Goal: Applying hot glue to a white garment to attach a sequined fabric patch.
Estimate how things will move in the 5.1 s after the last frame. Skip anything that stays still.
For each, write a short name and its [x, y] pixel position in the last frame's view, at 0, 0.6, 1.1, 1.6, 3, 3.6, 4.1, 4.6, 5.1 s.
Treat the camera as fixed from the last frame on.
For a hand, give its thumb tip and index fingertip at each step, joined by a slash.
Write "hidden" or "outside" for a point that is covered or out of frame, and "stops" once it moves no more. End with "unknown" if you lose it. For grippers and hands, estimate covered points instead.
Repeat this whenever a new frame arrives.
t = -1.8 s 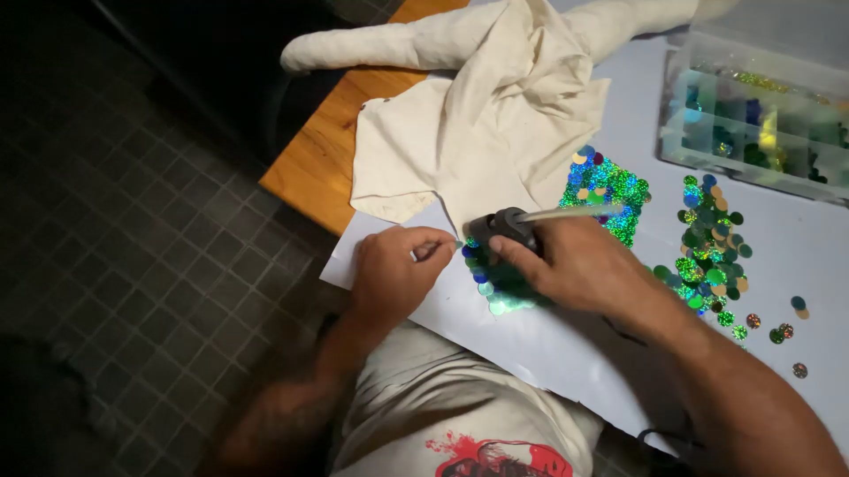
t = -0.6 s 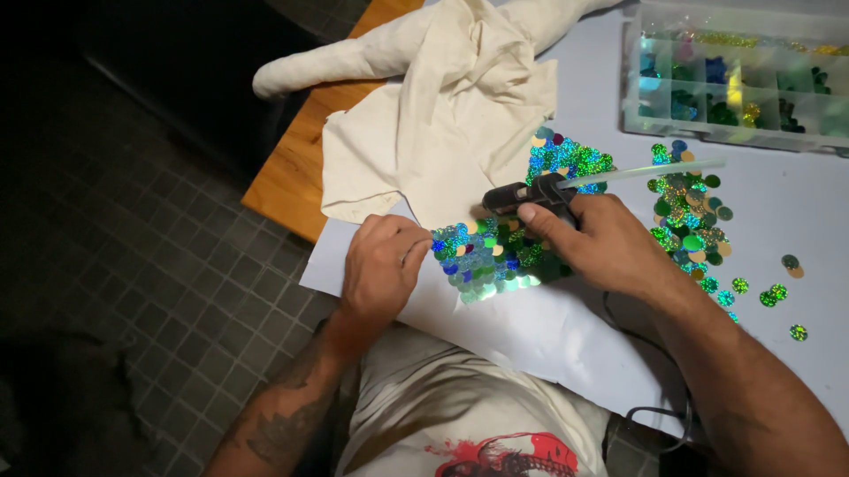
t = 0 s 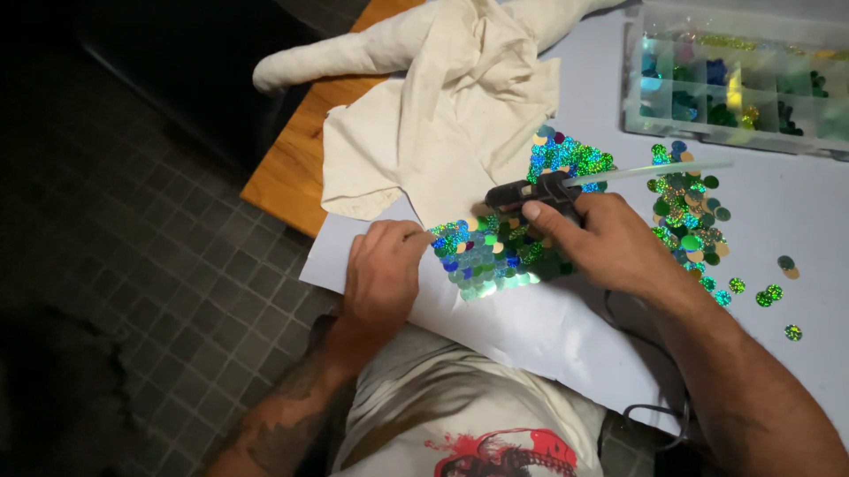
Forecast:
black hot glue gun: [537, 193] [540, 191] [615, 139] [737, 97] [718, 102] [713, 104] [719, 111] [714, 108] [729, 106]
white garment with sequined patch: [460, 143] [460, 143] [460, 143] [460, 143] [460, 143] [460, 143] [464, 139] [444, 138] [437, 137]
left hand: [422, 246]/[433, 240] [412, 251]/[435, 238] [394, 251]/[422, 227] [411, 270]/[448, 226] [420, 225]/[436, 184] [345, 191]/[326, 168] [421, 202]/[415, 212] [502, 263]/[480, 237] [488, 247]/[489, 253]
right hand: [533, 210]/[553, 252] [529, 200]/[563, 258] [610, 154]/[599, 202] [745, 111]/[679, 151] [723, 117]/[666, 123] [723, 115]/[661, 147] [732, 124]/[663, 146] [725, 124]/[664, 160] [744, 123]/[676, 157]

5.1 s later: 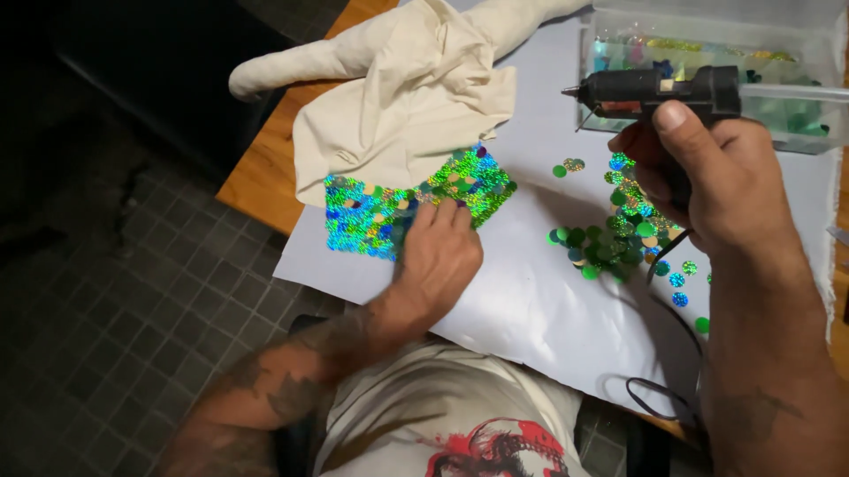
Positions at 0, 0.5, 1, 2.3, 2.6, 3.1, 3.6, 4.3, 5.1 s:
black hot glue gun: [659, 93] [650, 99] [641, 102] [800, 57] outside outside [736, 100] [837, 87] [793, 100]
white garment with sequined patch: [407, 135] [413, 150] [417, 151] [409, 149] stops
left hand: [460, 240]/[461, 246] [460, 283]/[462, 302] [480, 306]/[463, 279] [562, 217]/[568, 202] [622, 269]/[660, 216] [613, 231]/[617, 240] [569, 255]/[556, 254] [581, 250]/[576, 236] [607, 209]/[610, 201]
right hand: [671, 106]/[621, 143] [663, 111]/[614, 151] [652, 113]/[607, 146] [821, 67]/[735, 108] outside/[809, 128] outside/[815, 122] [743, 105]/[689, 153] outside/[765, 141] [803, 107]/[734, 154]

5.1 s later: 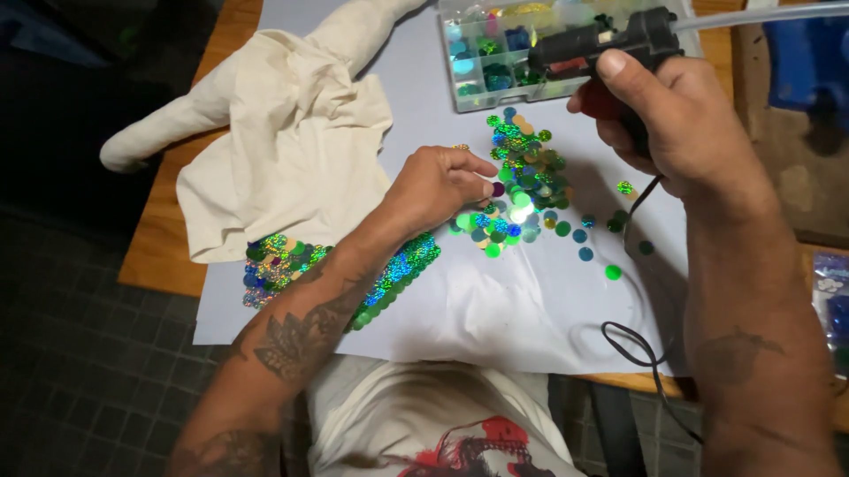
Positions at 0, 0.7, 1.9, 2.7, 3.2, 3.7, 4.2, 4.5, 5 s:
black hot glue gun: [604, 48] [381, 196] [358, 208] [384, 189] [413, 159] [488, 60] [473, 92] [393, 176] [368, 207]
purple sequin: [497, 189] [299, 235] [323, 237] [348, 240] [345, 241] [338, 242] stops
green sequin: hidden hidden hidden hidden hidden hidden hidden [313, 213] [326, 232]
left hand: [492, 189]/[496, 180] [292, 239]/[292, 228] [313, 238]/[320, 235] [334, 236]/[341, 237] [342, 242]/[325, 221] [451, 224]/[432, 223] [422, 217]/[426, 225] [305, 219]/[311, 212] [318, 233]/[328, 230]
right hand: [608, 54]/[577, 109] [369, 207]/[415, 237] [345, 217]/[384, 245] [375, 198]/[416, 235] [411, 168]/[435, 216] [493, 63]/[482, 125] [474, 96]/[480, 157] [377, 189]/[422, 216] [358, 213]/[392, 244]

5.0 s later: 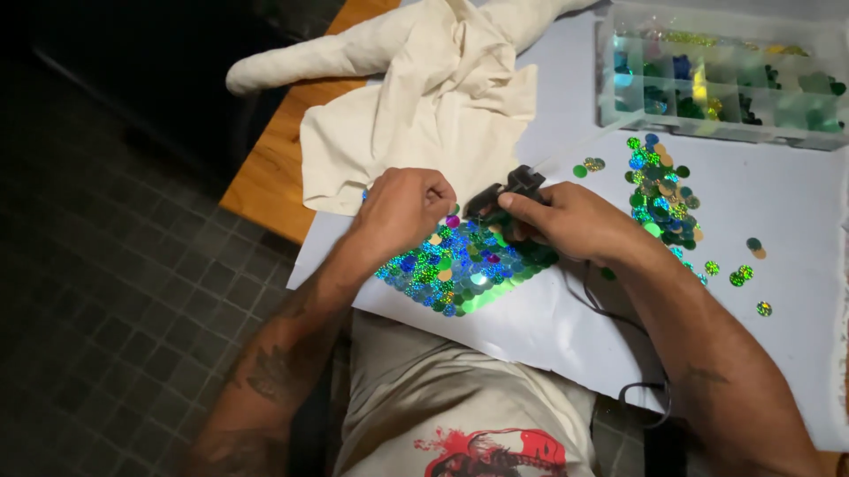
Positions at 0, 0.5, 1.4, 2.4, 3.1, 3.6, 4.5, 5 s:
black hot glue gun: [508, 195] [507, 197] [531, 186] [533, 186] [536, 185] [537, 185] [664, 124] [622, 130]
left hand: [443, 207]/[451, 206] [445, 206]/[453, 209] [453, 213]/[458, 225] [457, 207]/[457, 213] [429, 209]/[443, 212] [434, 225]/[449, 232] [566, 241]/[561, 238] [560, 233]/[569, 246]
right hand: [499, 198]/[518, 238] [499, 199]/[522, 242] [525, 192]/[540, 237] [527, 190]/[543, 235] [530, 192]/[546, 233] [532, 192]/[546, 235] [674, 124]/[619, 139] [626, 132]/[606, 182]

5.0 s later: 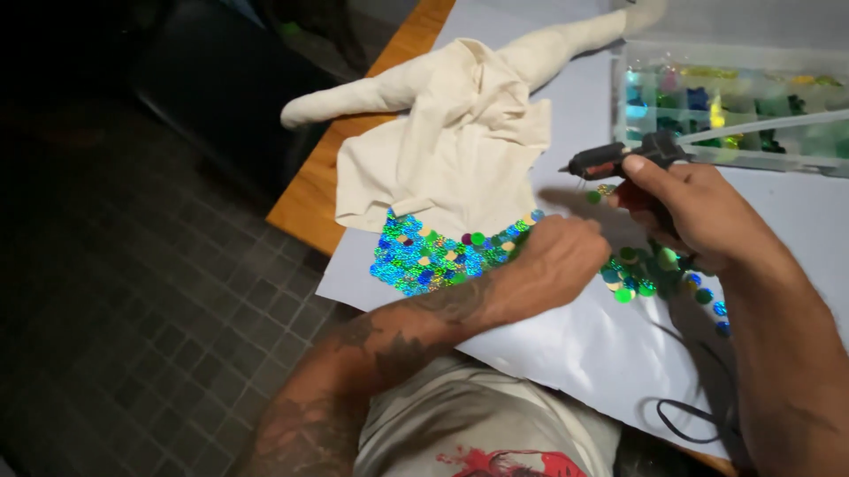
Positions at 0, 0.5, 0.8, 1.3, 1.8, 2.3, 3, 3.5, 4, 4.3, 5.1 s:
black hot glue gun: [627, 158] [602, 167] [578, 183] [531, 215] [529, 212] [528, 214] [550, 204] [548, 206] [560, 196] [579, 179] [575, 185]
glittery blue sequin: hidden hidden hidden hidden [468, 229] [477, 229] [493, 233] stops
left hand: [576, 258]/[586, 271] [572, 265]/[593, 265] [588, 300]/[587, 309] [566, 306]/[561, 316] [459, 231]/[465, 228] [467, 229]/[474, 226] [487, 234]/[490, 234] [492, 232]/[489, 227] [481, 216]/[485, 210] [462, 222]/[484, 218] [457, 235]/[487, 223]
right hand: [631, 160]/[615, 207] [602, 170]/[598, 214] [574, 188]/[595, 228] [527, 216]/[546, 257] [522, 218]/[540, 257] [518, 215]/[541, 258] [540, 212]/[562, 259] [538, 212]/[560, 257] [551, 202]/[575, 247] [580, 181]/[584, 226] [570, 188]/[589, 235]

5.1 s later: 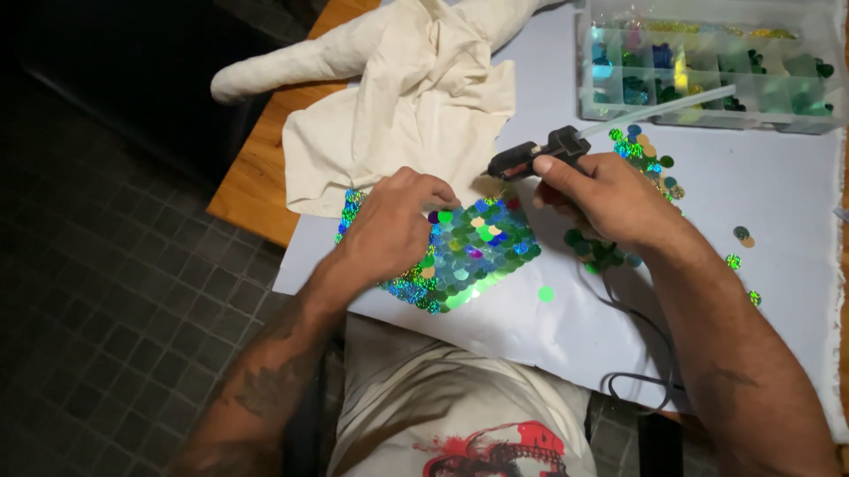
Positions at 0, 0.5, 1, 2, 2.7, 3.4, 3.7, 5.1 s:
black hot glue gun: [540, 155] [550, 150] [544, 160] [504, 184] [515, 179] [539, 167] [539, 168] [568, 145]
green sequin: [545, 294] [545, 294] [549, 297] [437, 212] [458, 208] hidden hidden [467, 207]
left hand: [419, 216]/[450, 201] [487, 267]/[494, 257] [548, 303]/[539, 297] [427, 215]/[433, 207] [445, 203]/[452, 205] [461, 203]/[462, 204] [466, 203]/[461, 206] [477, 186]/[472, 188]
right hand: [535, 159]/[556, 207] [548, 152]/[564, 200] [535, 165]/[560, 209] [497, 191]/[518, 234] [504, 185]/[537, 224] [529, 179]/[549, 218] [529, 181]/[548, 219] [552, 155]/[575, 199]

